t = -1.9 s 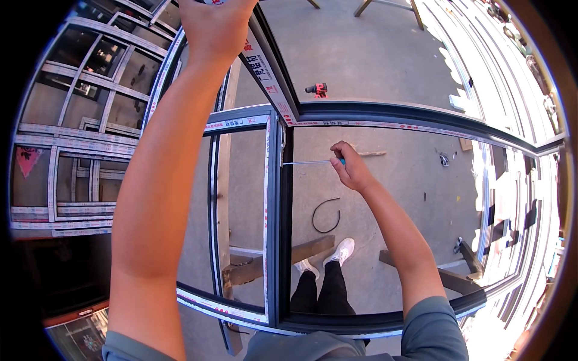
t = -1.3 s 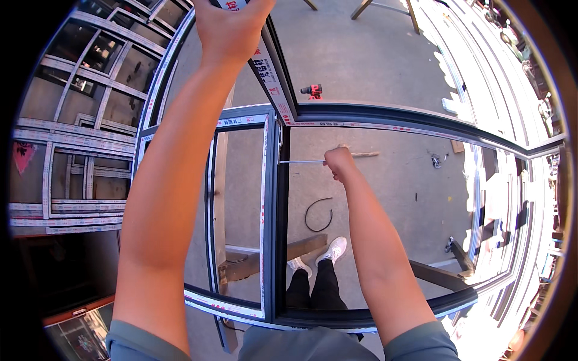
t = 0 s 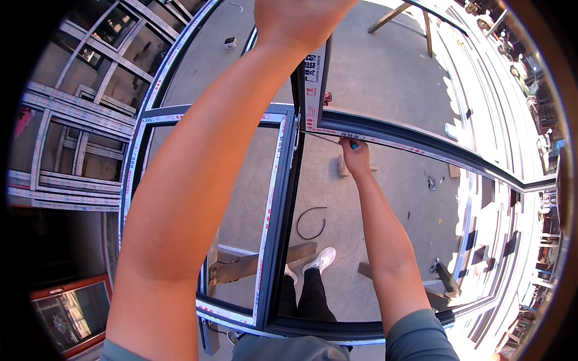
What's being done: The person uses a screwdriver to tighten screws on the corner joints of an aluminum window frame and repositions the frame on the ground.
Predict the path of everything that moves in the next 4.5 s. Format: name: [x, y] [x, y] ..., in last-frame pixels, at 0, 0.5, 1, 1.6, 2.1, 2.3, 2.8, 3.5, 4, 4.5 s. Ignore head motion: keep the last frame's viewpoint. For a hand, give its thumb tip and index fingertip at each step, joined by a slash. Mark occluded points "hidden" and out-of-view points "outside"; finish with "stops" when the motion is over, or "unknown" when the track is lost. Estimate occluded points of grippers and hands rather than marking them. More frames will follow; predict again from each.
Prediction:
screwdriver with teal handle: [345, 142] [348, 142] [348, 141] [352, 141] [353, 145] [353, 145] [350, 149] [354, 146] [379, 248] [397, 339]
black aluminum window sash: [424, 77] [416, 69] [417, 63] [419, 58] [413, 57] [417, 69] [413, 85] [430, 78] [491, 44] [523, 91]
right hand: [341, 137]/[342, 142] [340, 139]/[342, 139] [357, 138]/[356, 134] [359, 138]/[355, 143] [344, 145]/[352, 139] [348, 149]/[360, 138] [346, 139]/[348, 136] [350, 138]/[351, 140] [366, 260]/[380, 246] [398, 342]/[400, 336]

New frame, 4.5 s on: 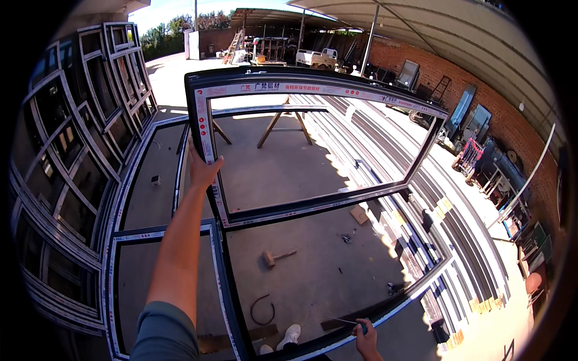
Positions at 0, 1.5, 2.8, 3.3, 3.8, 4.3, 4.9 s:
screwdriver with teal handle: [357, 325] [421, 320] [427, 280] [427, 278] [422, 279] stops
black aluminum window sash: [312, 146] [362, 154] [369, 149] [366, 149] [367, 147] [380, 149] [381, 152]
left hand: [220, 156]/[189, 138] [268, 69]/[264, 69] [364, 88]/[347, 87] [352, 88]/[339, 87] [354, 84]/[338, 81] [352, 91]/[342, 81] [358, 94]/[347, 84]
right hand: [360, 326]/[358, 322] [424, 319]/[428, 312] [428, 280]/[430, 273] [427, 279]/[429, 272] [421, 278]/[428, 268] stops

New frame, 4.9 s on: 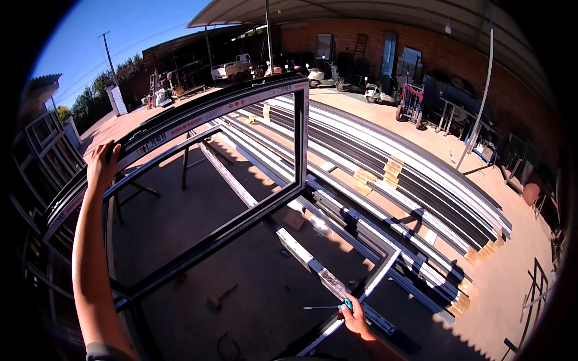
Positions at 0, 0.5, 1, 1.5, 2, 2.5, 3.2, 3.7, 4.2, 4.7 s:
screwdriver with teal handle: [338, 306] [336, 309] [335, 310] [356, 316] [353, 310] [348, 311] [351, 312] [349, 308] [341, 319] outside
black aluminum window sash: [199, 180] [198, 181] [194, 179] [198, 178] [195, 177] [196, 174] [202, 170] [218, 166] [204, 174] [197, 176]
left hand: [118, 147]/[113, 141] [124, 142]/[118, 134] [153, 118]/[144, 118] [214, 97]/[202, 99] [209, 98]/[198, 99] [213, 97]/[202, 98] [248, 84]/[239, 85] [230, 87]/[220, 85] [161, 114]/[157, 107] [128, 141]/[125, 129]
right hand: [342, 306]/[345, 295] [339, 308]/[342, 298] [340, 311]/[340, 302] [361, 317]/[362, 311] [356, 312]/[357, 304] [351, 314]/[353, 305] [358, 317]/[357, 311] [353, 311]/[353, 305] [342, 325]/[341, 319] outside

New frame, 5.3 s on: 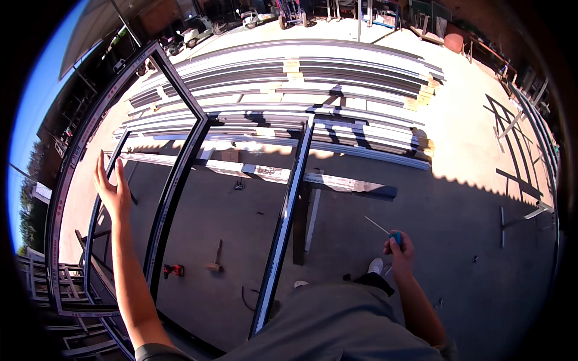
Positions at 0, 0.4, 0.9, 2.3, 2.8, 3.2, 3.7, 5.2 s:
screwdriver with teal handle: [390, 235] [444, 213] [451, 171] [359, 81] [302, 102] [284, 125] [276, 129] [218, 124]
black aluminum window sash: [117, 167] [117, 167] [117, 167] [117, 167] [117, 167] [117, 167] [117, 167] [140, 132]
left hand: [118, 161]/[102, 150] [386, 222]/[380, 202] [412, 183]/[402, 169] [360, 81]/[365, 83] [309, 102]/[313, 103] [287, 119]/[282, 127] [280, 121]/[278, 124] [223, 116]/[216, 121]
right hand: [393, 239]/[391, 232] [447, 218]/[444, 214] [455, 175]/[453, 172] [371, 88]/[360, 80] [319, 83]/[310, 82] [268, 75]/[263, 77] [220, 66]/[214, 70] [171, 85]/[169, 97]

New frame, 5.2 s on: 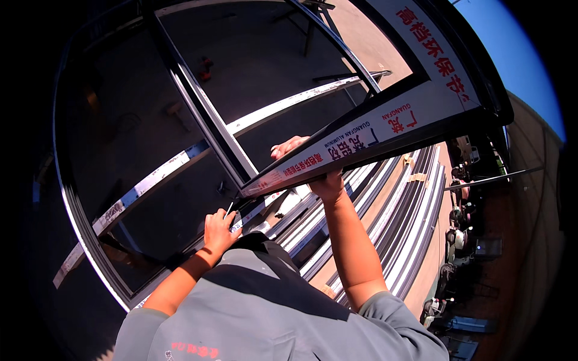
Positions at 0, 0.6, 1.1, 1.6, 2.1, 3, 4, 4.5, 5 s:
screwdriver with teal handle: [227, 213] [225, 210] [226, 212] [213, 206] [206, 158] [192, 184] [238, 197] [236, 201] [236, 203]
black aluminum window sash: [307, 81] [309, 52] [298, 48] [294, 45] [302, 39] [300, 52] [309, 50] [307, 44] [304, 41]
left hand: [239, 229]/[235, 213] [237, 223]/[231, 213] [239, 225]/[232, 215] [225, 205]/[220, 206] [219, 161]/[227, 161] [195, 185]/[191, 185] [229, 196]/[236, 201] [226, 198]/[232, 204] [227, 201]/[233, 206]
right hand: [325, 165]/[300, 148] [328, 157]/[302, 134] [355, 144]/[328, 128] [349, 150]/[328, 128] [357, 164]/[311, 139] [361, 166]/[294, 144] [477, 123]/[396, 69] [480, 122]/[393, 67] [477, 120]/[391, 66]

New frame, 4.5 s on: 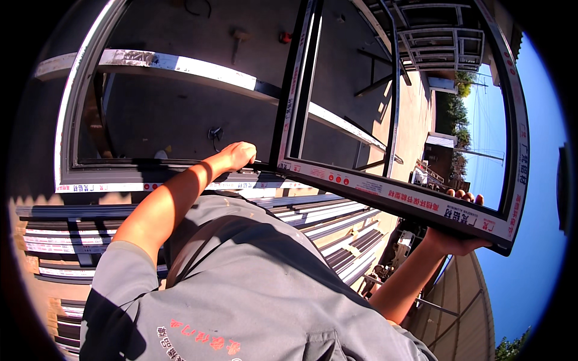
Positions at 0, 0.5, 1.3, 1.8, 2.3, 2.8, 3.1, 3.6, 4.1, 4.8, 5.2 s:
black aluminum window sash: [405, 108] [405, 107] [405, 105] [405, 110] [407, 112] [406, 111] [406, 111] [404, 118] [408, 120] [415, 125] [421, 127]
left hand: [253, 153]/[250, 162] [253, 156]/[250, 165] [252, 154]/[250, 160] [252, 163]/[250, 160] [250, 167]/[250, 159] [246, 167]/[250, 161] [247, 166]/[251, 160] [255, 166]/[251, 162] [253, 171]/[249, 165] [260, 166]/[243, 167] [258, 165]/[242, 165]

